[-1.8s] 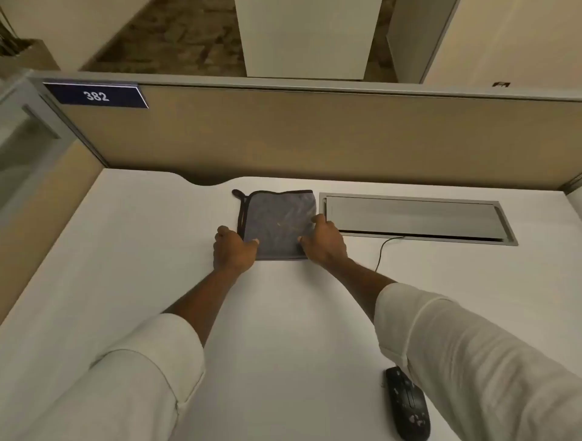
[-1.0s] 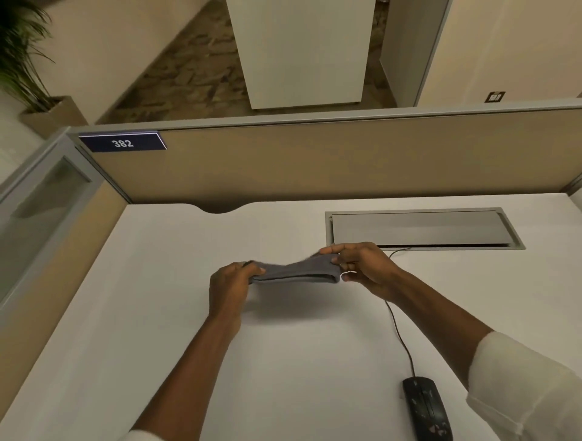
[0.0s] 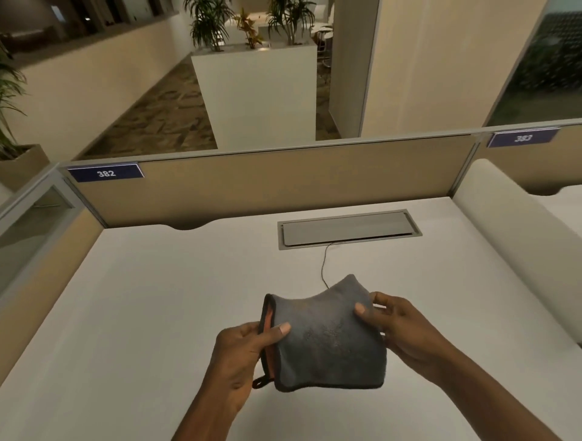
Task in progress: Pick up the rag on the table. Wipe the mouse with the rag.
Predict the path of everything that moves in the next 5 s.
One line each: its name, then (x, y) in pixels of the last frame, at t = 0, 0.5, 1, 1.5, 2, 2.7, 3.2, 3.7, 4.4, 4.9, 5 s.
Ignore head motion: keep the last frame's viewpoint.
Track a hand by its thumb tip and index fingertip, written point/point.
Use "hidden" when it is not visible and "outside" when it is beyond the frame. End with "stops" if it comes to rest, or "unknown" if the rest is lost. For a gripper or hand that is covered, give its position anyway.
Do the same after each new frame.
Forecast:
gray rag with black trim: (324, 340) (362, 336) (369, 340) (370, 339) (404, 344) (430, 378) (405, 352) (402, 356) (398, 359) (408, 379) (401, 371)
left hand: (288, 330)/(281, 327) (311, 341)/(304, 301) (299, 338)/(318, 316) (303, 349)/(320, 340) (384, 351)/(375, 315) (396, 345)/(381, 335) (374, 388)/(336, 319) (369, 380)/(336, 322) (367, 377)/(338, 320) stops
right hand: (355, 307)/(350, 308) (416, 323)/(420, 323) (416, 303)/(410, 298) (419, 306)/(408, 305) (409, 347)/(397, 298) (431, 361)/(428, 332) (401, 339)/(395, 325) (378, 347)/(363, 324) (379, 357)/(354, 333) (409, 397)/(369, 363) (395, 381)/(364, 351)

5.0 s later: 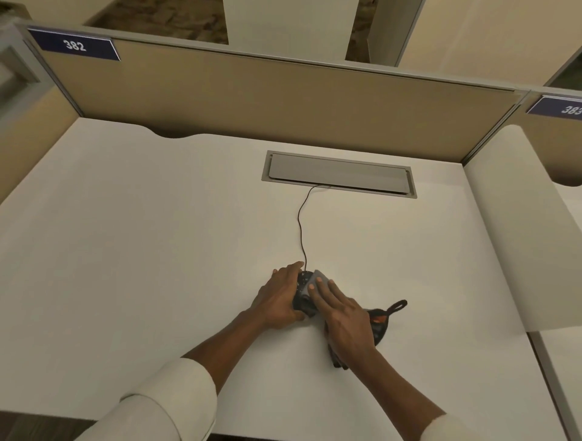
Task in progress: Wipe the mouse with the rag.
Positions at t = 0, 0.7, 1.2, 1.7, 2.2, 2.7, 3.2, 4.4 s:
gray rag with black trim: (346, 320) (351, 328) (348, 305) (351, 343) (343, 309) (344, 352) (342, 300) (342, 317)
right hand: (338, 327)/(317, 294) (341, 329)/(322, 304) (326, 307)/(315, 278) (332, 354)/(324, 313) (326, 286)/(315, 266) (326, 351)/(319, 312) (318, 280)/(310, 266) (326, 302)/(322, 276)

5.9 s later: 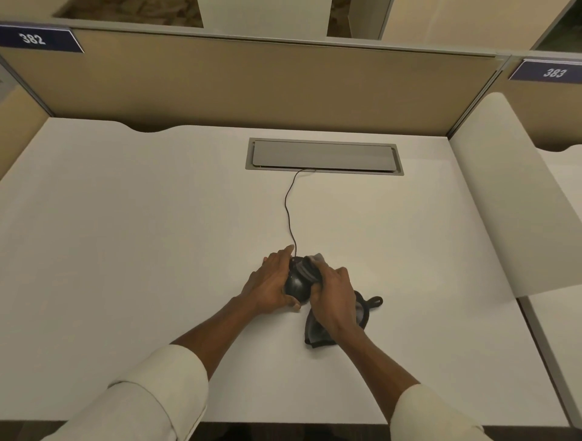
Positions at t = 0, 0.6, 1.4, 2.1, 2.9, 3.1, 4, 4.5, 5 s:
gray rag with black trim: (333, 307) (337, 348) (293, 316) (242, 288) (257, 305) (264, 291) (268, 299) (265, 297) (268, 291)
left hand: (302, 307)/(290, 247) (303, 309)/(290, 245) (301, 294)/(293, 267) (265, 261)/(259, 244) (286, 296)/(284, 270) (290, 269)/(291, 253) (290, 281)/(287, 258) (291, 289)/(292, 260) (291, 269)/(292, 248)
right hand: (324, 287)/(312, 259) (334, 323)/(330, 301) (296, 295)/(300, 274) (304, 293)/(313, 262) (303, 293)/(307, 266) (303, 293)/(307, 267) (304, 294)/(304, 263) (306, 293)/(301, 267) (305, 294)/(301, 268)

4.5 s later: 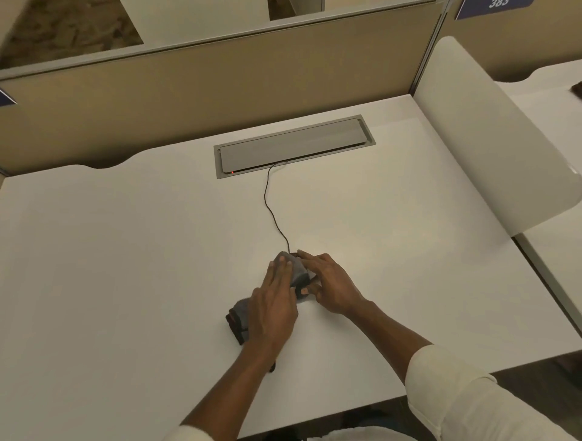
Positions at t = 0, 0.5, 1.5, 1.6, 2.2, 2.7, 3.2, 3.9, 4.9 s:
gray rag with black trim: (266, 302) (268, 296) (262, 294) (263, 306) (270, 319) (267, 318) (270, 348) (274, 288) (313, 347)
left hand: (290, 288)/(284, 259) (284, 268)/(281, 246) (282, 276)/(279, 248) (287, 295)/(280, 265) (291, 321)/(283, 288) (291, 321)/(285, 286) (305, 352)/(291, 317) (272, 253)/(266, 243) (297, 307)/(295, 306)

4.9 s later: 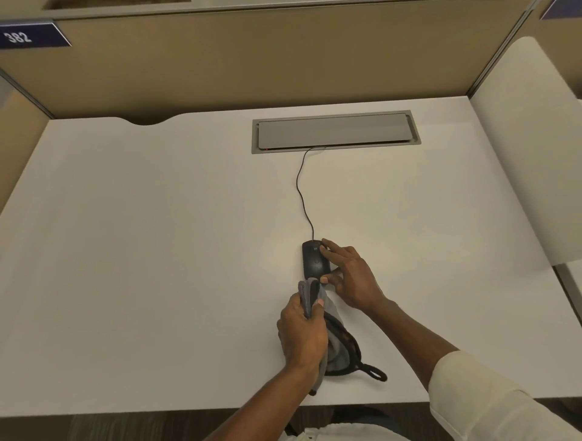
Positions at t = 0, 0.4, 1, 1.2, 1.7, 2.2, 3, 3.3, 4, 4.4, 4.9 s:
gray rag with black trim: (326, 336) (332, 343) (320, 331) (336, 327) (357, 264) (343, 265) (339, 276) (341, 258) (333, 264) (339, 255) (348, 284)
left hand: (316, 294)/(314, 294) (326, 300)/(322, 302) (307, 298)/(310, 293) (326, 288)/(331, 281) (327, 279)/(295, 265) (331, 270)/(305, 270) (324, 277)/(306, 271) (331, 272)/(306, 268) (330, 277)/(305, 269) (334, 271)/(307, 269) (331, 275)/(308, 271)
right hand: (324, 277)/(323, 247) (323, 279)/(324, 248) (319, 289)/(326, 265) (321, 323)/(334, 278) (351, 257)/(346, 225) (336, 263)/(326, 238) (337, 270)/(329, 247) (329, 248)/(320, 232) (321, 265)/(309, 243) (324, 250)/(311, 232) (342, 273)/(334, 254)

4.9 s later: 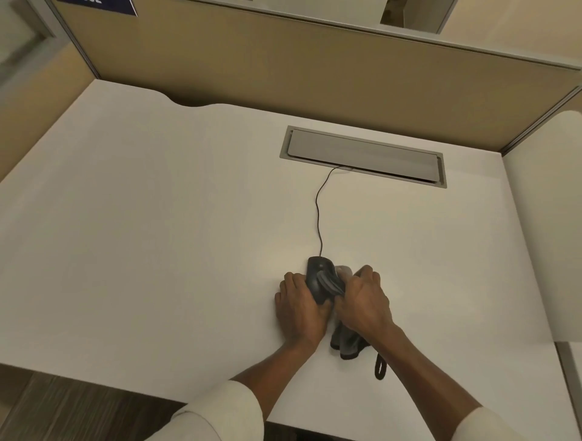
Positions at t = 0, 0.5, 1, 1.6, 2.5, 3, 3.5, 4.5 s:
gray rag with black trim: (346, 309) (344, 286) (347, 296) (346, 293) (346, 312) (348, 298) (354, 339) (353, 329)
left hand: (331, 295)/(309, 286) (333, 294)/(307, 284) (330, 295)/(308, 285) (323, 296)/(308, 286) (323, 294)/(309, 288) (328, 295)/(306, 283) (321, 304)/(305, 281) (305, 289)/(290, 277)
right hand: (344, 296)/(339, 275) (329, 276)/(329, 250) (328, 288)/(328, 260) (332, 290)/(321, 266) (339, 298)/(330, 270) (334, 288)/(333, 264) (361, 328)/(342, 293) (358, 332)/(353, 292)

